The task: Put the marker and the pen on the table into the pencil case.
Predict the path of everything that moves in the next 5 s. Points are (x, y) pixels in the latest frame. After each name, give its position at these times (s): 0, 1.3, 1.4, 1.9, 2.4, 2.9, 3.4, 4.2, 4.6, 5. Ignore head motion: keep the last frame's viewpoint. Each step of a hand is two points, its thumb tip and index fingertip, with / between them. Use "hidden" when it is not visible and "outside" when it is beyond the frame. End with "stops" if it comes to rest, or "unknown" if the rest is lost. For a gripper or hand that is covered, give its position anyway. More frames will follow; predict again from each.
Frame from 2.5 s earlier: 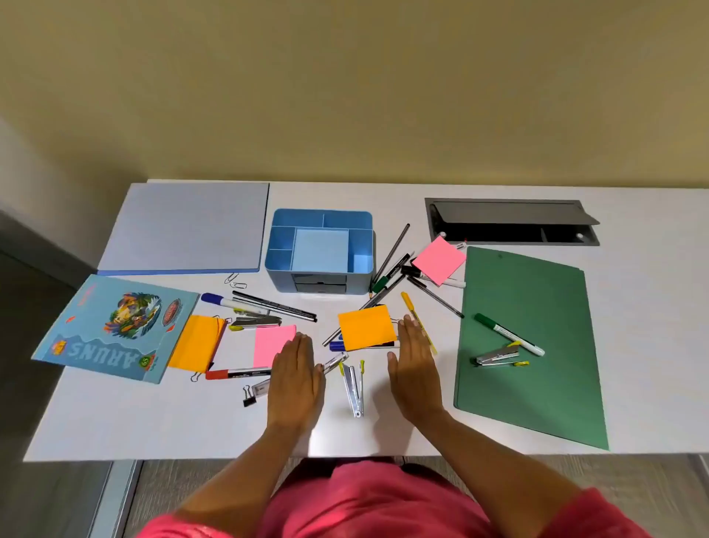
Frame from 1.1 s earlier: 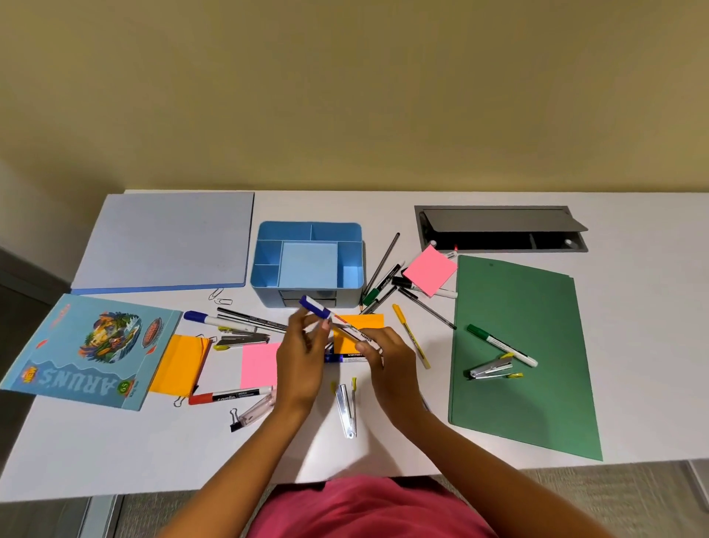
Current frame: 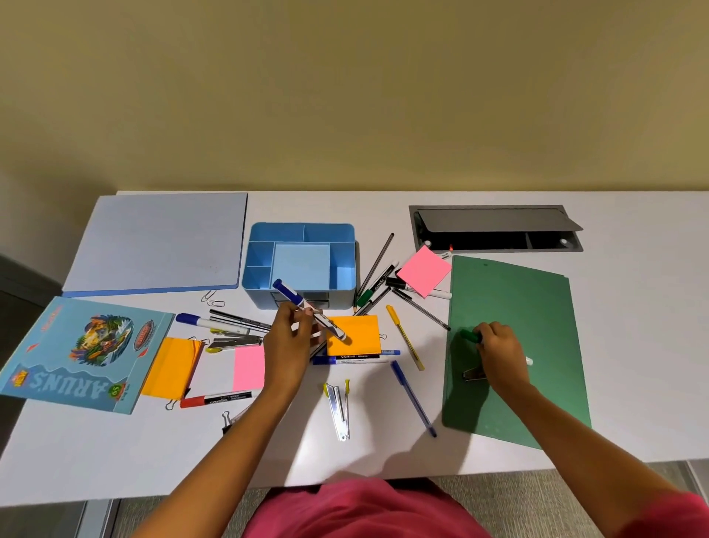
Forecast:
blue-capped marker: (310, 311) (344, 264) (344, 262) (332, 236) stops
green-capped marker: (501, 347) (436, 274) (426, 277) (375, 241) (337, 232) (342, 225) stops
green-capped marker: (374, 287) (374, 287) (374, 287) (374, 287) (374, 287) (374, 287) (367, 294) (372, 240) (341, 260) (341, 267)
left hand: (306, 308)/(311, 306) (347, 269)/(341, 259) (347, 267)/(341, 256) (331, 256)/(330, 250) (340, 262)/(333, 246) (328, 262)/(326, 246) (255, 272)/(236, 258) (242, 276)/(247, 277) stops
right hand: (476, 346)/(479, 335) (436, 281)/(443, 269) (430, 279)/(438, 269) (389, 251)/(405, 232) (343, 249)/(348, 237) (364, 239)/(363, 234) (379, 305)/(369, 295) (377, 238)/(380, 233) (335, 259)/(340, 253) (380, 247)/(374, 232)

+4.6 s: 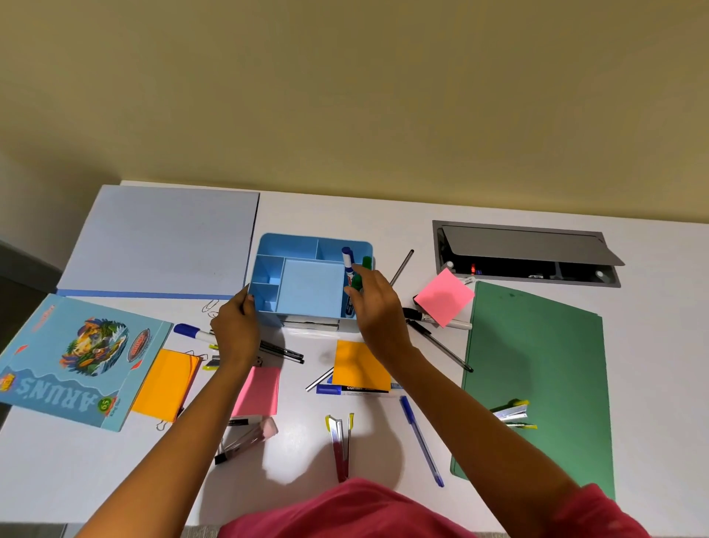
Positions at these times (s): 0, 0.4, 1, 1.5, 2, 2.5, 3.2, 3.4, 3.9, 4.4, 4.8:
pink sticky note pad: (444, 296) (444, 296) (442, 287) (508, 317) (513, 334) stops
black-capped marker: (436, 321) (436, 321) (436, 321) (436, 321) (435, 312) (430, 278) (357, 289) (357, 289) (357, 289) hidden hidden
black-capped marker: hidden hidden hidden (449, 281) (449, 281) (449, 281) (449, 281) (449, 281) (426, 283) (370, 282) (359, 293)
left hand: (248, 293)/(251, 290) (248, 293)/(250, 291) (247, 295)/(255, 307) (246, 295)/(255, 306) (246, 295)/(255, 305) (245, 295)/(255, 303) (246, 296)/(256, 310) (247, 296)/(256, 308) (247, 295)/(255, 307) (246, 296)/(256, 308) (246, 299)/(256, 314)
right hand: (350, 286)/(356, 277) (401, 276)/(396, 258) (442, 312)/(441, 293) (503, 339)/(510, 328) (435, 332)/(438, 310) (418, 285)/(426, 282) (384, 278)/(390, 272) (430, 298)/(418, 272) (417, 294)/(420, 281) (374, 284)/(383, 261) (364, 288)/(366, 269)

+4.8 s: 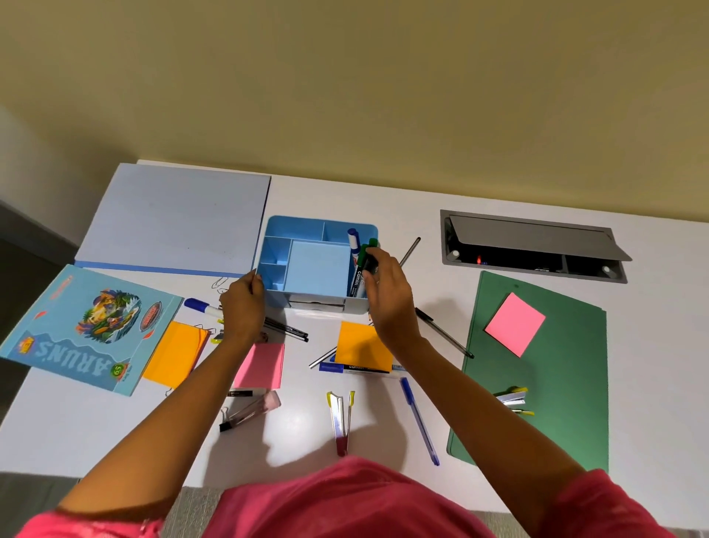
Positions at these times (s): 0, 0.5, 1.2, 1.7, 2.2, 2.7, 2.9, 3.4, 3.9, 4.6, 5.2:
blue-capped marker: (352, 369) (352, 369) (345, 364) (348, 260) (359, 263) stops
blue-capped marker: (205, 308) (205, 308) (205, 308) (205, 308) (205, 308) (205, 308) (208, 309) (214, 311) (224, 305) (334, 265) (367, 250)
red-capped marker: (239, 393) (239, 393) (239, 393) (239, 393) (239, 393) (239, 393) (239, 393) (239, 393) (241, 403) (241, 394) (249, 370)
left hand: (254, 276)/(264, 291) (253, 288)/(254, 281) (253, 281)/(263, 300) (262, 280)/(263, 300) (261, 281)/(262, 303) (247, 271)/(257, 277) (231, 258)/(245, 261) (175, 308)/(185, 310) (200, 409)/(199, 386) (197, 399)/(196, 389) (203, 376)/(206, 369)
right hand: (369, 268)/(372, 250) (381, 304)/(373, 277) (336, 378)/(332, 364) (357, 253)/(365, 238) (357, 265)/(364, 248) (327, 274)/(325, 256) (251, 320)/(244, 309) (233, 345)/(231, 327) (225, 325)/(231, 312) (315, 271)/(322, 264) (350, 253)/(362, 257)

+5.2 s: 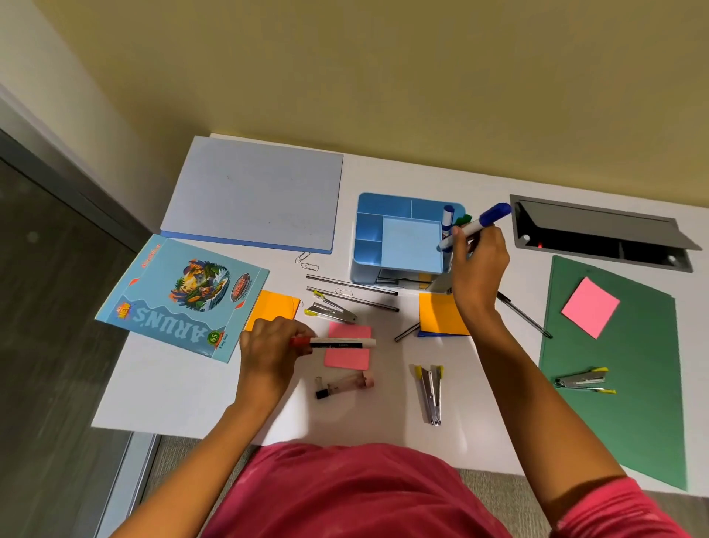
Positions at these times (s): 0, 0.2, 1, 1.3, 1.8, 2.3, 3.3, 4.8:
blue-capped marker: (474, 226) (490, 233) (470, 244) hidden hidden hidden hidden hidden
red-capped marker: (335, 343) (338, 340) (370, 324) (379, 326) (389, 322) (396, 316) (466, 223) (453, 243)
left hand: (306, 344)/(310, 337) (311, 348)/(315, 337) (350, 330)/(345, 316) (357, 330)/(354, 316) (368, 326)/(365, 312) (375, 320)/(372, 307) (455, 216)/(454, 186) (442, 261)/(445, 232)
right hand: (460, 229)/(468, 233) (474, 235)/(479, 240) (462, 255)/(483, 221) (437, 241)/(453, 200) (453, 248)/(460, 237) (449, 253)/(454, 248) (477, 229)/(472, 221) (463, 242)/(460, 235)

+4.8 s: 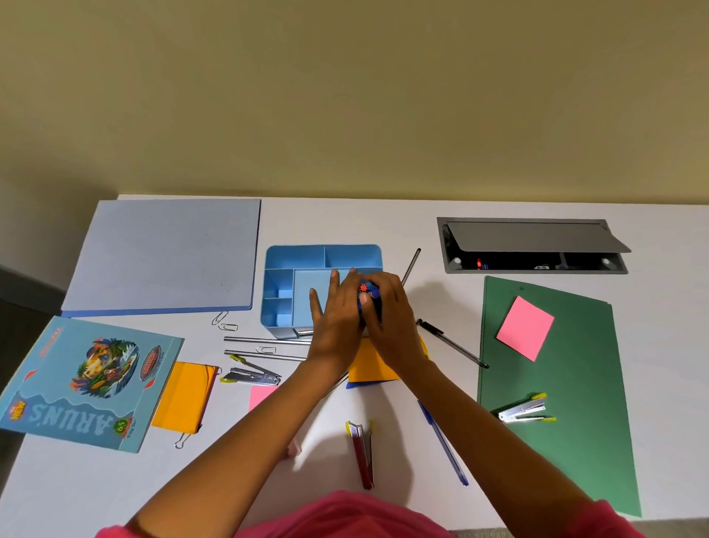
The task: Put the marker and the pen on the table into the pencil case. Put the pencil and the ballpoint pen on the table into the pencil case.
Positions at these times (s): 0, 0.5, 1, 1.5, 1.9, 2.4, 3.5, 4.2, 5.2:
black ballpoint pen: (453, 344) (453, 344) (453, 344) (437, 342) (453, 320) (281, 305) (273, 304) stops
yellow ballpoint pen: hidden hidden (425, 378) (425, 378) (425, 378) (425, 378) (426, 353) (335, 278) (283, 306)
left hand: (357, 307)/(358, 275) (362, 305)/(354, 274) (332, 322)/(315, 292) (258, 315)/(253, 305) (265, 313)/(260, 304) stops
right hand: (367, 291)/(367, 281) (372, 286)/(366, 283) (448, 322)/(445, 313) (450, 354)/(448, 350) (446, 316)/(447, 313) (283, 295)/(285, 290) (426, 369)/(432, 362) (341, 294)/(347, 262) (307, 304)/(301, 285)

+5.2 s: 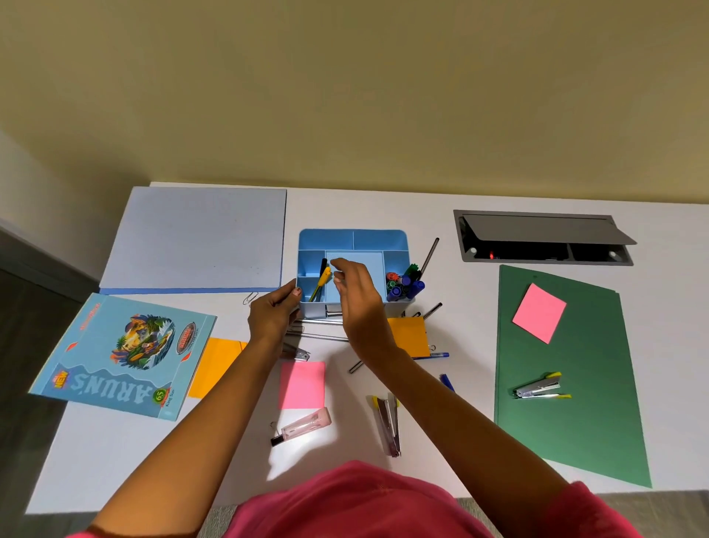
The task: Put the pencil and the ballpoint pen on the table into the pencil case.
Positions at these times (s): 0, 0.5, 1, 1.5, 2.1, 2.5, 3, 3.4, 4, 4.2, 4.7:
blue ballpoint pen: (431, 356) (431, 356) (436, 359) (430, 316) (344, 285) (326, 278) stops
orange sticky note pad: (410, 336) (410, 336) (410, 336) (410, 336) (410, 336) (410, 336) (410, 336) (401, 338) (376, 360) (374, 370) (434, 335)
left hand: (299, 292)/(292, 284) (299, 292)/(292, 285) (299, 292)/(293, 285) (300, 294)/(298, 289) (267, 377)/(279, 374) (260, 388)/(272, 384) (273, 381)/(287, 377) (290, 344)/(298, 341) (312, 296)/(321, 309) stops
right hand: (345, 278)/(338, 261) (426, 347)/(418, 336) (447, 372)/(437, 358) (427, 331)/(420, 330) (329, 279)/(332, 280) (322, 281)/(330, 284) (337, 290)/(338, 277) (378, 347)/(377, 337) (401, 383)/(386, 349) (399, 400)/(382, 363) (453, 353)/(447, 330)

